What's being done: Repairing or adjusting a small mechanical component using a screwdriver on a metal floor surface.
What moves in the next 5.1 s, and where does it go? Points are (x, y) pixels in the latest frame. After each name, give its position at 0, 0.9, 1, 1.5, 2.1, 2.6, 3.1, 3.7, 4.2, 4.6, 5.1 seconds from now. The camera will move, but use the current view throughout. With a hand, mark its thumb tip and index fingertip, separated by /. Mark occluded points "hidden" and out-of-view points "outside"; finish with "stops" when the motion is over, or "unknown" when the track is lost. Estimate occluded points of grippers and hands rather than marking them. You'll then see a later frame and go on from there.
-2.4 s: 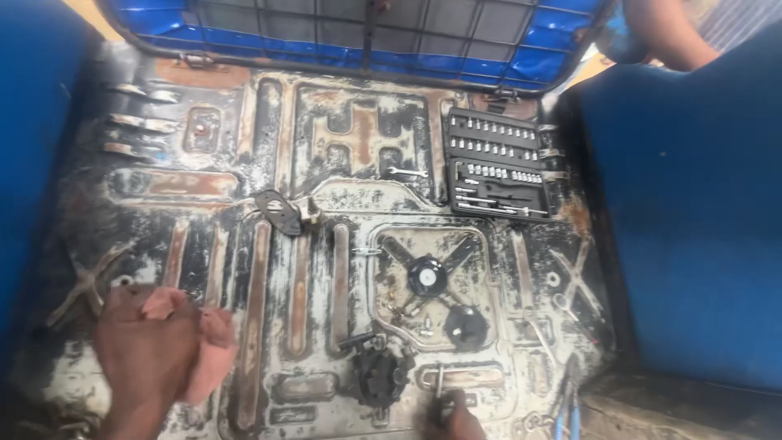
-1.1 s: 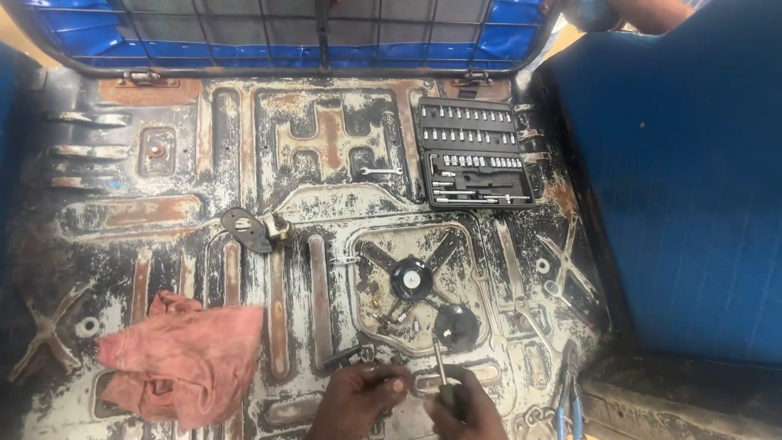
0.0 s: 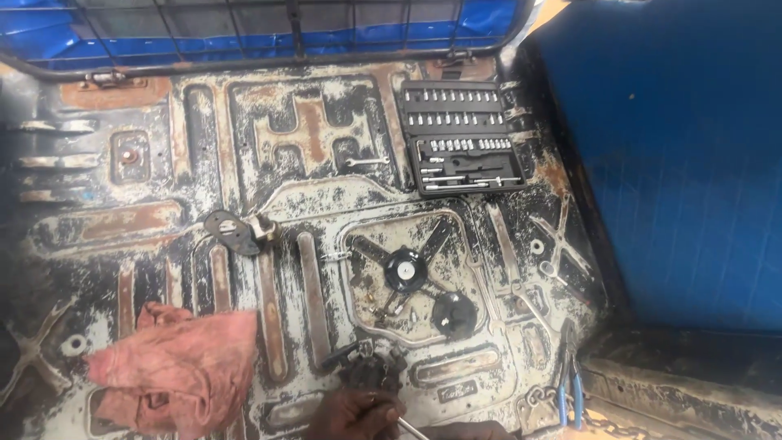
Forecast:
black-handled screwdriver: (418, 434) (436, 387) (435, 388) (436, 396) stops
black mechanical component with metal bracket: (370, 370) (387, 376) (388, 378) (385, 384) (386, 381) (391, 381) (388, 385) stops
left hand: (391, 411)/(398, 413) (406, 388)/(406, 381) (406, 391)/(407, 383) (399, 393)/(402, 384) (401, 394)/(408, 388) (407, 399)/(409, 386) (408, 400)/(408, 393) stops
right hand: (457, 439)/(442, 424) (447, 390)/(445, 394) (442, 395)/(439, 398) (439, 390)/(441, 391) (435, 402)/(435, 406) (448, 399)/(448, 401) (444, 412)/(432, 399) (451, 397)/(438, 390) (443, 393)/(446, 372) (449, 408)/(432, 400) (439, 397)/(440, 380)

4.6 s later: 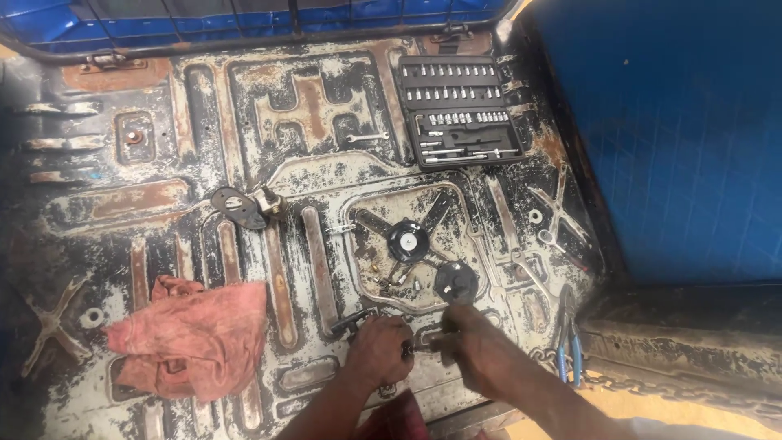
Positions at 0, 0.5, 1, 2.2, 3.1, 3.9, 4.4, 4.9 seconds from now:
right hand: (451, 354)/(434, 348) (440, 345)/(441, 331) (449, 355)/(429, 341) (454, 346)/(439, 343) (451, 347)/(443, 344) (439, 344)/(432, 333) (451, 349)/(431, 345) (444, 339)/(442, 326)

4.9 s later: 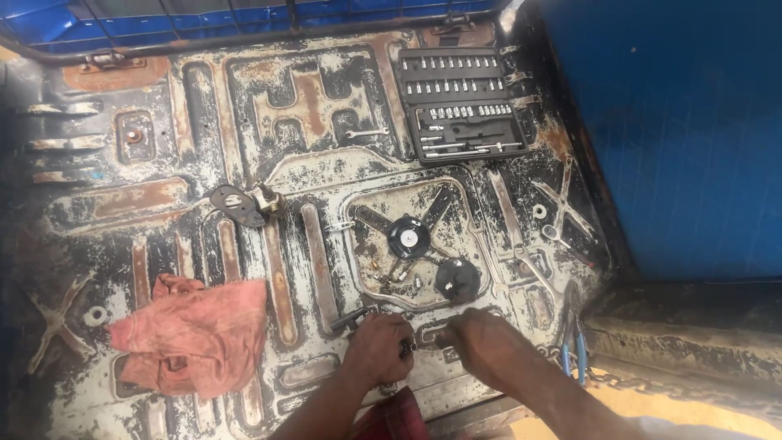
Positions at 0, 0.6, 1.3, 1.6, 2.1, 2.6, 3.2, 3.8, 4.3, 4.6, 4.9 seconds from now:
black-handled screwdriver: (442, 341) (442, 342) (479, 314) (474, 323) (438, 321) (434, 318) (438, 311) (433, 322) (438, 334) (439, 336) (447, 335)
left hand: (406, 355)/(406, 343) (404, 356)/(404, 347) (383, 287)/(390, 285) (385, 306)/(383, 278) (404, 384)/(403, 320) (404, 378)/(406, 314) (402, 381)/(408, 314) (408, 385)/(408, 314) (408, 385)/(405, 312) (421, 347)/(426, 316) (433, 351)/(428, 344)
right hand: (446, 338)/(444, 325) (443, 341)/(447, 338) (483, 322)/(479, 313) (473, 335)/(471, 328) (438, 327)/(439, 325) (440, 316)/(452, 301) (444, 325)/(451, 323) (444, 334)/(428, 313) (436, 334)/(440, 329) (432, 343)/(426, 330) (447, 327)/(459, 327)

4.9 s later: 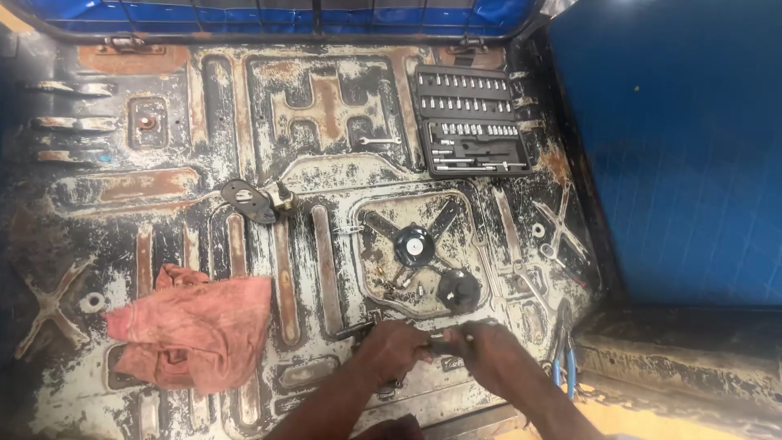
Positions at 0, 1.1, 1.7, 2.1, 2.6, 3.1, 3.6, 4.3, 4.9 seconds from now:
black-handled screwdriver: (450, 343) (454, 353) (445, 346) (446, 344) (443, 338) (438, 337) (423, 335) (430, 331) (420, 328)
black mechanical component with metal bracket: (389, 364) (388, 373) (381, 369) (381, 369) (375, 372) (368, 378) (369, 379) (372, 378) (365, 375)
left hand: (432, 359)/(426, 352) (417, 350)/(424, 347) (416, 359)/(416, 350) (415, 353)/(418, 344) (401, 349)/(409, 342) (403, 351)/(406, 341) (401, 353)/(401, 345) (409, 351)/(408, 340) (402, 347)/(407, 331)
right hand: (451, 335)/(461, 337) (443, 350)/(437, 321) (454, 360)/(440, 350) (461, 361)/(444, 353) (459, 357)/(438, 337) (435, 329)/(443, 322) (428, 329)/(428, 316) (424, 338)/(418, 317) (425, 345)/(411, 337)

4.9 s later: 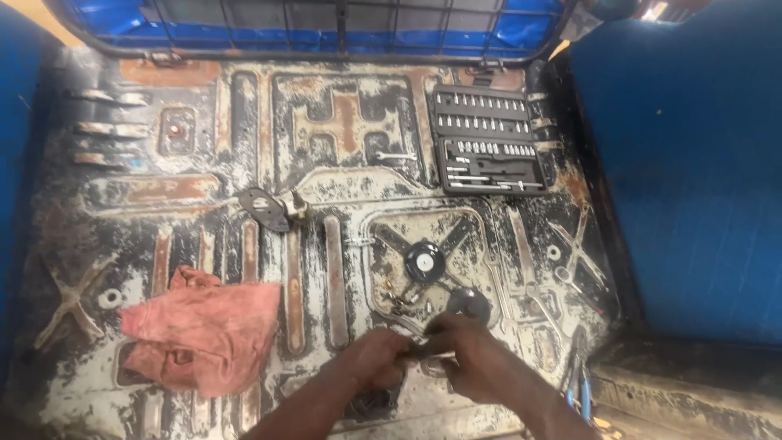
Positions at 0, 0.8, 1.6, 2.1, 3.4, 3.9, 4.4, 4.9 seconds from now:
black-handled screwdriver: (430, 348) (434, 358) (434, 360) (419, 354) (428, 350) (436, 333) (421, 353) (411, 358)
black mechanical component with metal bracket: (374, 394) (376, 394) (384, 377) (387, 379) (392, 371) (418, 361) (391, 382) (382, 391)
left hand: (412, 368)/(418, 351) (393, 375)/(403, 366) (388, 426)/(390, 348) (389, 419)/(381, 354) (392, 388)/(384, 348) (409, 375)/(410, 344) (400, 411)/(383, 358) (387, 430)/(380, 364)
right hand: (435, 366)/(421, 357) (436, 362)/(428, 352) (440, 364)/(438, 356) (420, 351)/(424, 353) (454, 316)/(442, 317) (455, 313)/(459, 344) (425, 362)/(425, 357) (407, 367)/(406, 363)

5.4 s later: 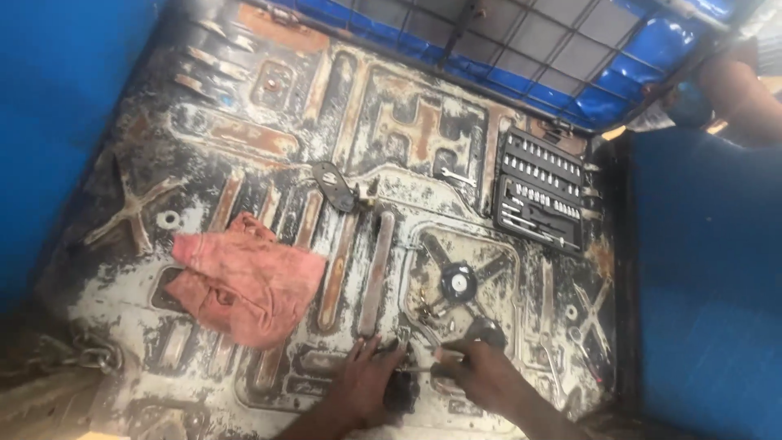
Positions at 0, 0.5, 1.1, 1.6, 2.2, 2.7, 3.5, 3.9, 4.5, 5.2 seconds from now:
black-handled screwdriver: (442, 367) (447, 375) (447, 365) (438, 364) (447, 373) (443, 379) (447, 368) (443, 372) (450, 368) (479, 379)
black mechanical component with metal bracket: (398, 386) (395, 404) (389, 401) (390, 405) (393, 412) stops
left hand: (400, 423)/(402, 349) (424, 388)/(423, 382) (414, 379)/(415, 377) (413, 379)/(414, 378) (420, 391)/(419, 375) (421, 387)/(423, 373) (427, 386)/(417, 372) (419, 390)/(423, 373) (419, 387)/(419, 369) (405, 383)/(415, 371)
right hand: (437, 377)/(436, 368) (450, 374)/(452, 365) (461, 386)/(446, 377) (459, 361)/(440, 354) (437, 368)/(443, 348) (459, 386)/(442, 378) (436, 376)/(443, 353) (456, 379)/(448, 376) (459, 385)/(452, 375) (482, 391)/(473, 383)

